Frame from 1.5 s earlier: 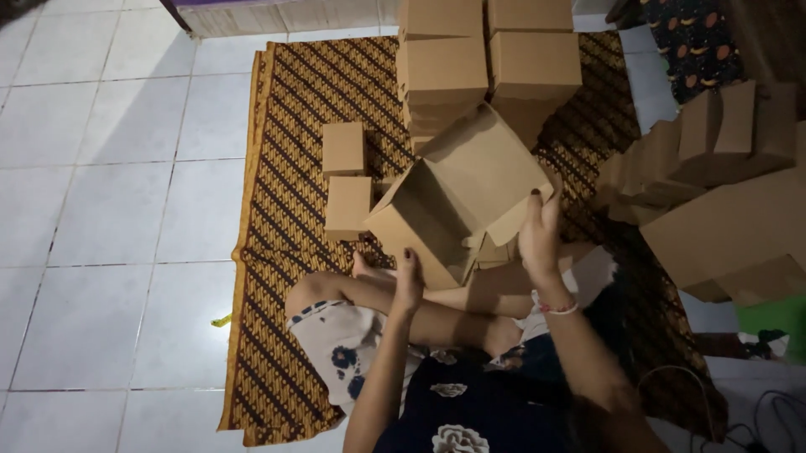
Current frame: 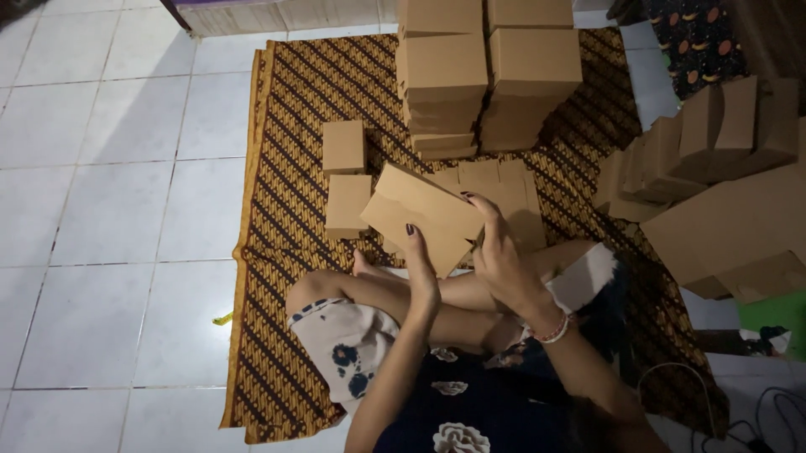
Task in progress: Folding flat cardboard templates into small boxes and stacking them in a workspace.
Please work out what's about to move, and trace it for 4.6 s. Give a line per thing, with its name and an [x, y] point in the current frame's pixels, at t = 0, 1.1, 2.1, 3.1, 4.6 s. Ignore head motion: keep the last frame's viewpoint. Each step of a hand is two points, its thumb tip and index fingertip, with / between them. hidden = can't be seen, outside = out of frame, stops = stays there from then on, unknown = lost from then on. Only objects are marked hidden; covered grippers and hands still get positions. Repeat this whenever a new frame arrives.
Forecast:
folded brown cardboard box: [422, 220] [437, 225] [491, 79] [443, 10] [438, 24]
left hand: [406, 221]/[407, 215] [380, 230]/[362, 208] [379, 271]/[397, 252] [387, 263]/[414, 250] [378, 265]/[398, 253]
right hand: [483, 244]/[464, 193] [476, 263]/[469, 250] [542, 91]/[556, 80] [493, 10]/[499, 0] [509, 223]/[527, 222]

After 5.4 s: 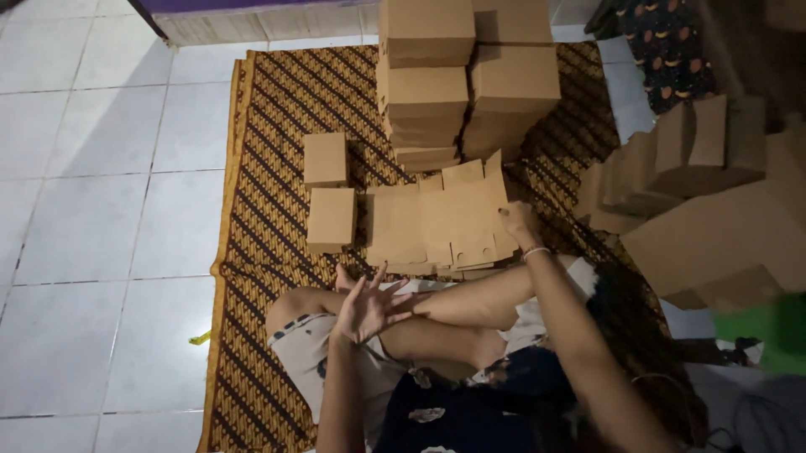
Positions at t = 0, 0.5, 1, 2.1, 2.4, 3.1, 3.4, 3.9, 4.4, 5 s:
die-cut cardboard box template: [441, 220] [432, 221] [400, 239] [438, 225] [450, 203] [398, 260] [389, 285] [432, 270] [419, 263] [413, 250]
left hand: [365, 274]/[388, 261] [365, 281]/[378, 265] [403, 284]/[386, 253] [402, 289]/[393, 252] [398, 288]/[392, 253] [407, 283]/[368, 240] [371, 280]/[357, 248] [383, 304]/[402, 264] [363, 276]/[352, 267] [385, 264]/[380, 250]
right hand: [503, 208]/[505, 216] [474, 221]/[471, 217] [406, 295]/[403, 272] [484, 242]/[487, 216] [494, 224]/[498, 206] [422, 335]/[417, 315] [433, 315]/[410, 284] [458, 229]/[442, 199] [468, 229]/[463, 228] [470, 232]/[465, 232]

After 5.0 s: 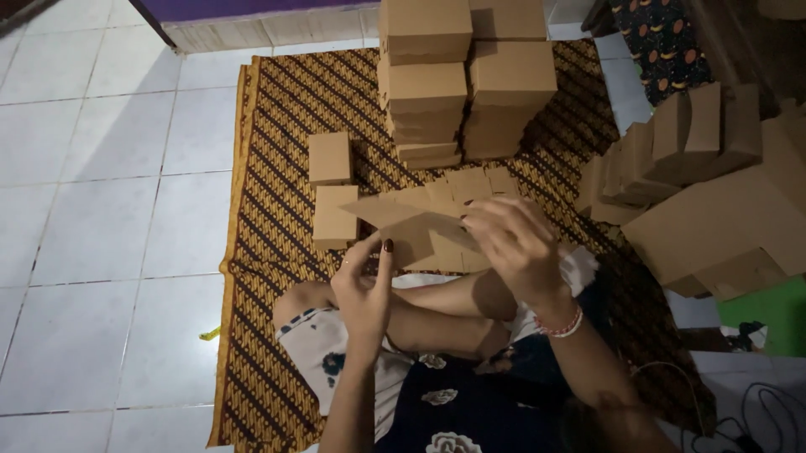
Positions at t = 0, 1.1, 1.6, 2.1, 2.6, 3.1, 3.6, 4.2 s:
die-cut cardboard box template: [416, 219] [404, 213] [407, 211] [416, 204] [424, 200] [435, 197] [429, 207] [420, 211]
left hand: [390, 248]/[385, 235] [435, 256]/[436, 236] [437, 254]/[430, 228] [437, 255]/[428, 229] [437, 259]/[431, 232] [445, 264]/[440, 241] stops
right hand: [471, 217]/[467, 217] [459, 229]/[466, 235] [456, 235]/[465, 242] [453, 240]/[464, 248] [452, 245]/[464, 254] [460, 249]/[473, 263] [468, 241]/[481, 257] [460, 244]/[480, 251]

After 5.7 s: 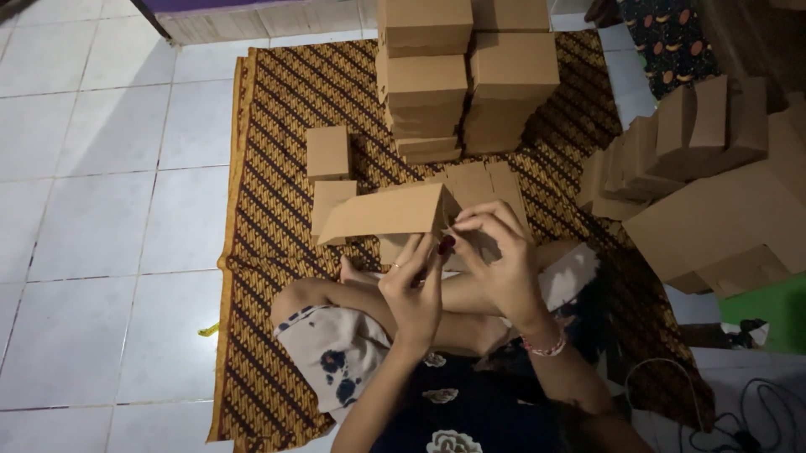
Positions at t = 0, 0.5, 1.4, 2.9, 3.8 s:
die-cut cardboard box template: [403, 211] [402, 211] [466, 207] [431, 234] [400, 259]
left hand: [441, 250]/[429, 227] [442, 253]/[432, 224] [399, 251]/[402, 239] [454, 270]/[444, 259] [448, 240]/[452, 246]
right hand: [449, 233]/[455, 232] [449, 230]/[448, 231] [564, 191]/[569, 191] [460, 234]/[467, 239] [468, 228]/[475, 228]

